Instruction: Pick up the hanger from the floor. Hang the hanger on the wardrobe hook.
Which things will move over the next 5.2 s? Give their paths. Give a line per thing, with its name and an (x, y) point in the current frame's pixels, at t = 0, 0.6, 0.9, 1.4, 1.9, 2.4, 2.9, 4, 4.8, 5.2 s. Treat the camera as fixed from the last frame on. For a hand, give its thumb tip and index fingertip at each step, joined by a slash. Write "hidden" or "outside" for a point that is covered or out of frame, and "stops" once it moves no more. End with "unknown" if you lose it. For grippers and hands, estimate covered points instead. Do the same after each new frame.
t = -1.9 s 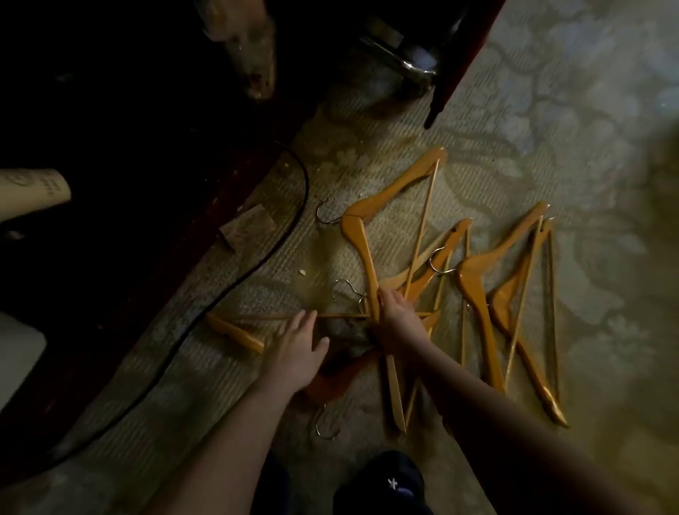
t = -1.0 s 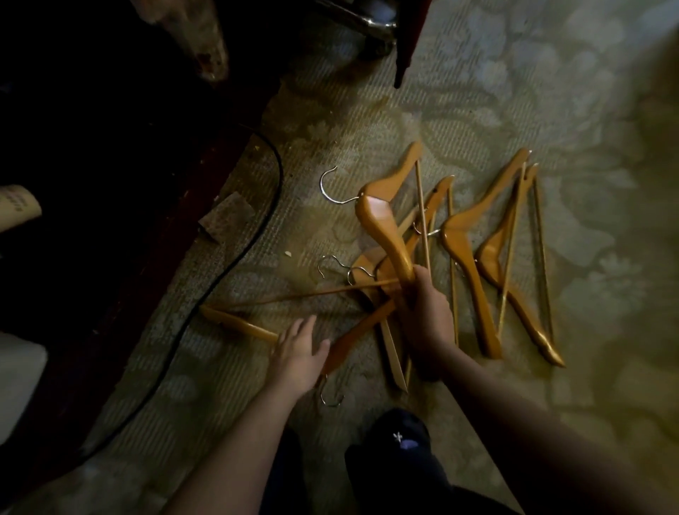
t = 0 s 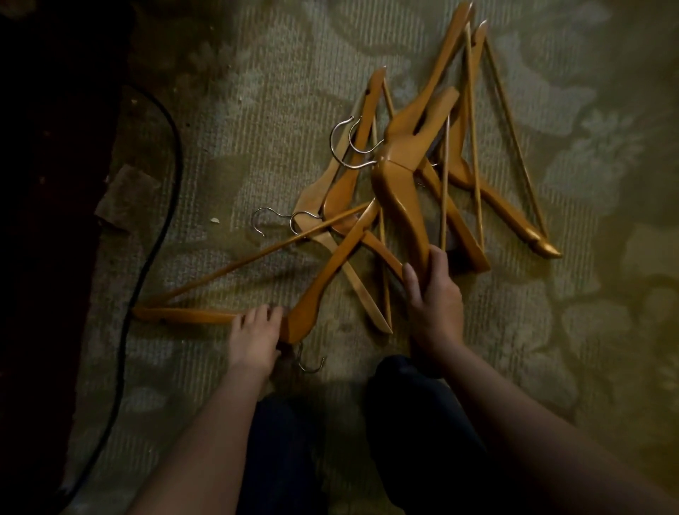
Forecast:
thick wooden hanger: (400, 186) (434, 163) (422, 132) hidden hidden hidden hidden hidden hidden hidden
flat orange wooden hanger: (297, 319) (303, 264) (284, 288) hidden hidden hidden hidden hidden hidden hidden
left hand: (281, 342)/(281, 298) (299, 303)/(296, 280) (216, 340)/(251, 341) unknown
right hand: (406, 264)/(418, 244) (458, 272)/(464, 247) (523, 330)/(520, 292) unknown

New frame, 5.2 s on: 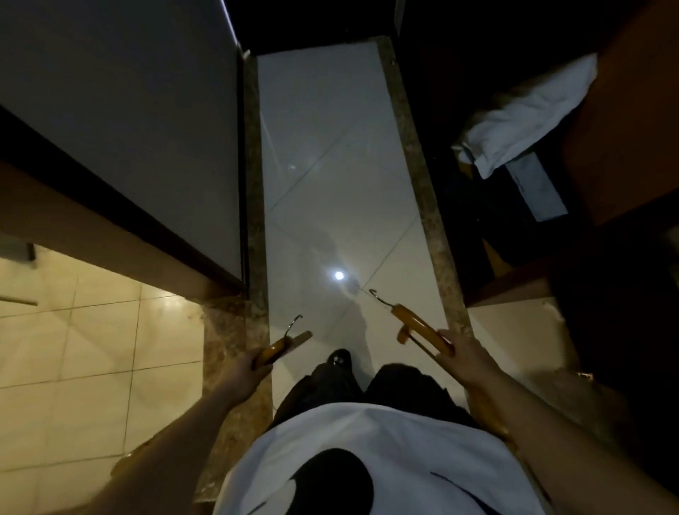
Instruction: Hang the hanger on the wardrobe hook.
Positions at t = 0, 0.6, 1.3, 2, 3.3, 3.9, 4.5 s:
thick wooden hanger: (420, 327) (432, 185) (510, 97) outside hidden hidden hidden
flat orange wooden hanger: (274, 351) (325, 205) (421, 49) outside outside outside outside
left hand: (272, 363)/(272, 359) (325, 212)/(325, 212) (417, 52)/(418, 55) outside unknown
right hand: (441, 356)/(435, 340) (445, 203)/(442, 200) (511, 116)/(511, 123) (621, 4)/(626, 7) unknown

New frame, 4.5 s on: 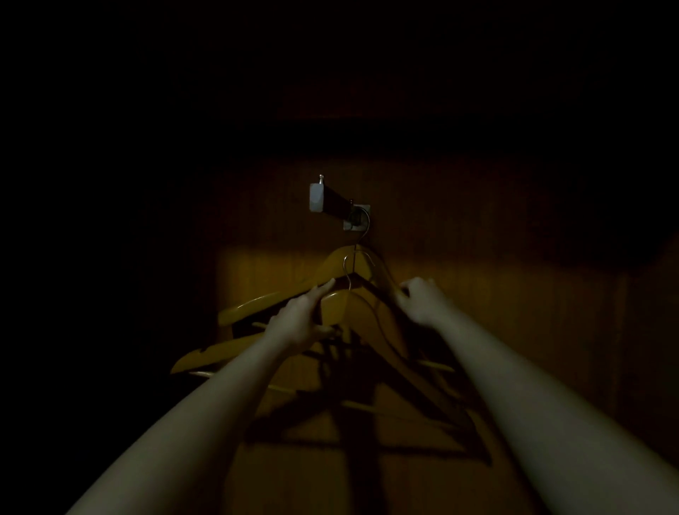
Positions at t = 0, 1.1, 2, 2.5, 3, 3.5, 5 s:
thick wooden hanger: (355, 262) (344, 276) stops
flat orange wooden hanger: (348, 312) outside outside outside outside (380, 414) (351, 265)
left hand: (330, 331)/(329, 275) outside outside outside outside (344, 434)/(343, 371) (331, 306)/(315, 268)
right hand: (393, 292)/(397, 292) outside outside outside outside (401, 445)/(404, 352) (365, 292)/(376, 254)

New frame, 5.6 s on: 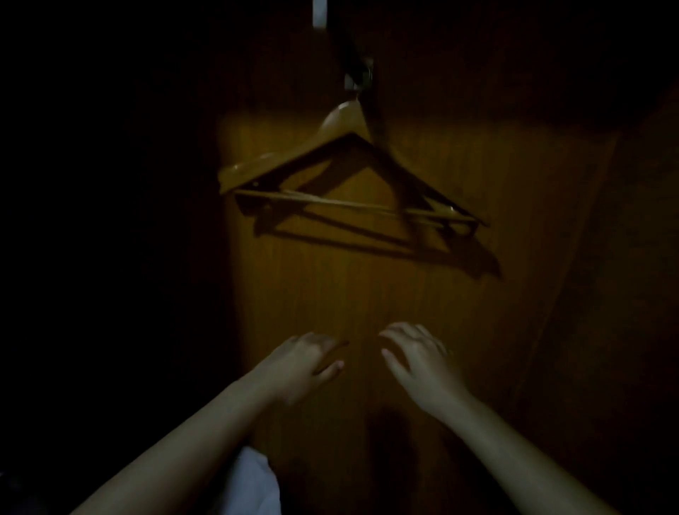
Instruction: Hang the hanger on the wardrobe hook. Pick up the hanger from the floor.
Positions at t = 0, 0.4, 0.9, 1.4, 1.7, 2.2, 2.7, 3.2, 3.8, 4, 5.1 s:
left hand: (347, 360)/(353, 334) outside/(351, 508) outside outside outside unknown
right hand: (379, 343)/(373, 322) outside/(407, 511) outside unknown

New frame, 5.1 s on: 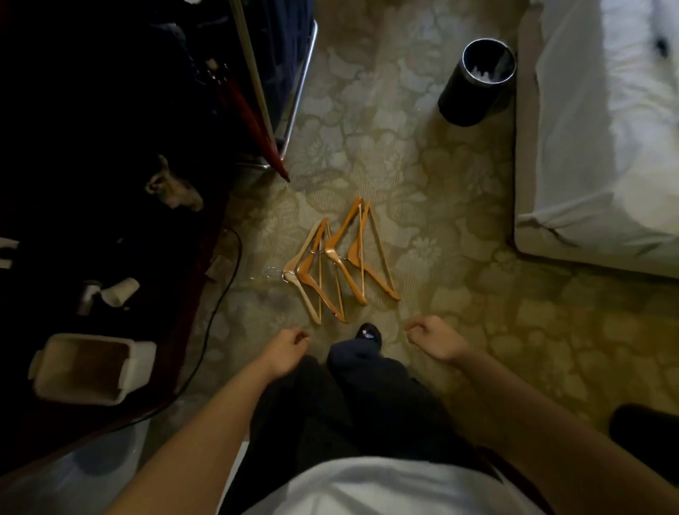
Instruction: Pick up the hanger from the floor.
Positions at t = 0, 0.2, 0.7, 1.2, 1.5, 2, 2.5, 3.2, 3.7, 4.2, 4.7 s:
pale wooden hanger: (292, 272) (292, 272) (292, 272) (292, 272) (292, 272) (290, 272) (290, 271) (284, 259) (257, 275) (248, 294) (247, 300)
thick wooden hanger: (334, 252) (334, 252) (334, 252) (331, 249) (334, 250) (337, 253) (336, 259) (345, 250) (333, 252) (311, 275) (305, 285)
left hand: (309, 337)/(315, 341) (324, 299)/(327, 300) (327, 278)/(319, 270) (323, 283)/(311, 274) (319, 283)/(305, 272) (313, 289)/(298, 281) (304, 286)/(299, 286) (285, 278)/(287, 275) (261, 294)/(262, 293) (257, 311)/(258, 313) (254, 319)/(255, 321)
right hand: (410, 332)/(405, 337) (395, 292)/(390, 294) (354, 276)/(354, 270) (339, 272)/(341, 261) (337, 272)/(341, 254) (342, 269)/(342, 266) (338, 276)/(338, 272) (345, 268)/(348, 260) (339, 265)/(339, 259) (320, 285)/(320, 280) (313, 294)/(314, 288)

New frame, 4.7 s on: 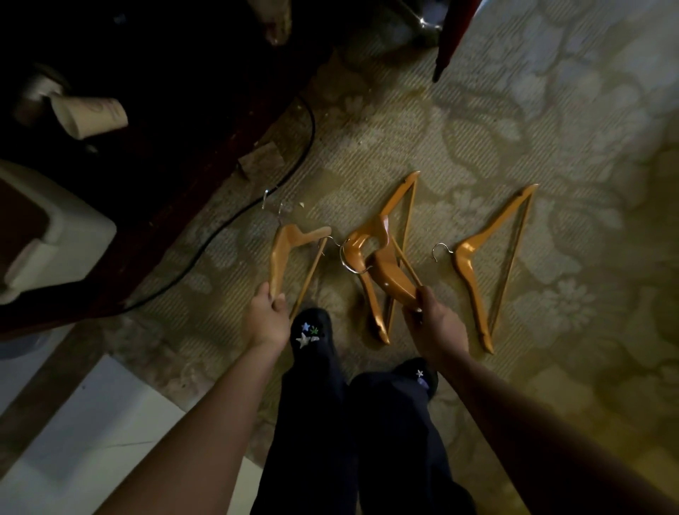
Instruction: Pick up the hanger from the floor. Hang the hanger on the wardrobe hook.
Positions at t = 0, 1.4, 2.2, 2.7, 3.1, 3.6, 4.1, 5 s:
pale wooden hanger: (283, 246) (396, 238) (393, 176) hidden hidden hidden hidden hidden
thick wooden hanger: (390, 274) (514, 280) (630, 275) hidden hidden hidden outside hidden
left hand: (279, 292)/(279, 294) (376, 279)/(375, 281) (331, 268)/(338, 295) unknown
right hand: (406, 306)/(410, 294) (497, 318)/(505, 309) (638, 347)/(629, 319) unknown

